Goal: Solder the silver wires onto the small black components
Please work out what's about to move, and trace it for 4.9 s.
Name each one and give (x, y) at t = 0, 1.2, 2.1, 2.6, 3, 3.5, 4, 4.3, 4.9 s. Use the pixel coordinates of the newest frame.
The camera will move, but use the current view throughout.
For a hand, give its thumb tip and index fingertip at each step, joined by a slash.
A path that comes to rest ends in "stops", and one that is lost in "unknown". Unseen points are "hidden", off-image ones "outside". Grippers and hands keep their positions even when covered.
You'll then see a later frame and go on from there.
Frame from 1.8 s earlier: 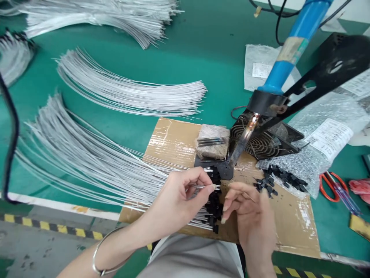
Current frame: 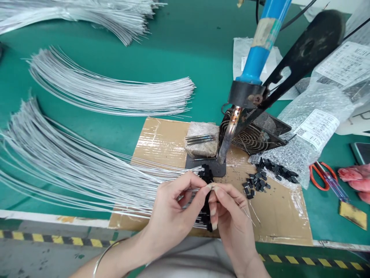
thin silver solder wire: (242, 208) (241, 207) (243, 206) (244, 209) (247, 211) (287, 205) (284, 235) (289, 231) (261, 214)
left hand: (170, 185)/(171, 196) (170, 184)/(173, 196) (169, 186)/(171, 197) (170, 186)/(172, 198) (171, 187)/(173, 198) (167, 184)/(171, 186) stops
right hand: (181, 187)/(176, 188) (181, 188)/(177, 189) (182, 187)/(178, 190) (187, 188)/(179, 184) (191, 188)/(181, 187) (257, 190)/(228, 187) (217, 196)/(217, 195) (217, 198)/(221, 196) (198, 183)/(192, 180)

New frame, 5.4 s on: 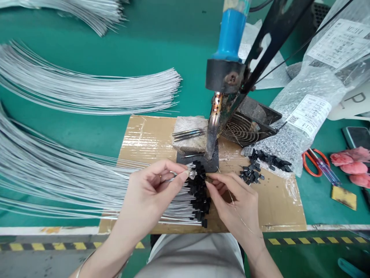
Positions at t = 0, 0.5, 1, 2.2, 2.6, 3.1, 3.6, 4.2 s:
white insulated wire with silver tips: (110, 168) (112, 171) (116, 171) (120, 164) (119, 163) (120, 162) (117, 156) (118, 154)
thin silver solder wire: (236, 207) (245, 205) (244, 205) (238, 196) (239, 197) (236, 187) (230, 200) (232, 191)
small black component: hidden hidden (222, 176) (207, 184) (207, 183) (208, 176) (207, 164) (207, 162)
left hand: (153, 173)/(152, 176) (156, 176)/(155, 179) (159, 177)/(159, 184) (166, 182)/(168, 193) (167, 180)/(168, 191) (167, 173)/(168, 182) (166, 165)/(166, 172) (165, 160)/(167, 168)
right hand: (176, 181)/(171, 176) (190, 175)/(186, 177) (191, 175)/(190, 175) (175, 177)/(177, 183) (176, 177)/(177, 184) (204, 177)/(190, 163) (187, 178)/(188, 189) (189, 175)/(193, 189)

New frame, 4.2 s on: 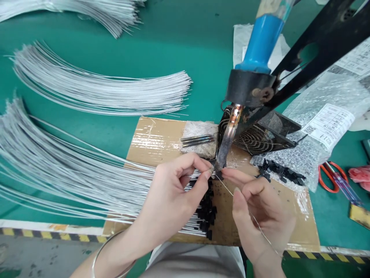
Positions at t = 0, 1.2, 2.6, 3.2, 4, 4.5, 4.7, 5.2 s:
thin silver solder wire: (247, 210) (249, 211) (249, 214) (249, 214) (249, 215) (247, 217) stops
right hand: (199, 187)/(203, 203) (198, 187)/(202, 204) (197, 187)/(200, 202) (197, 186)/(200, 203) (197, 188)/(198, 205) (193, 187)/(196, 202) stops

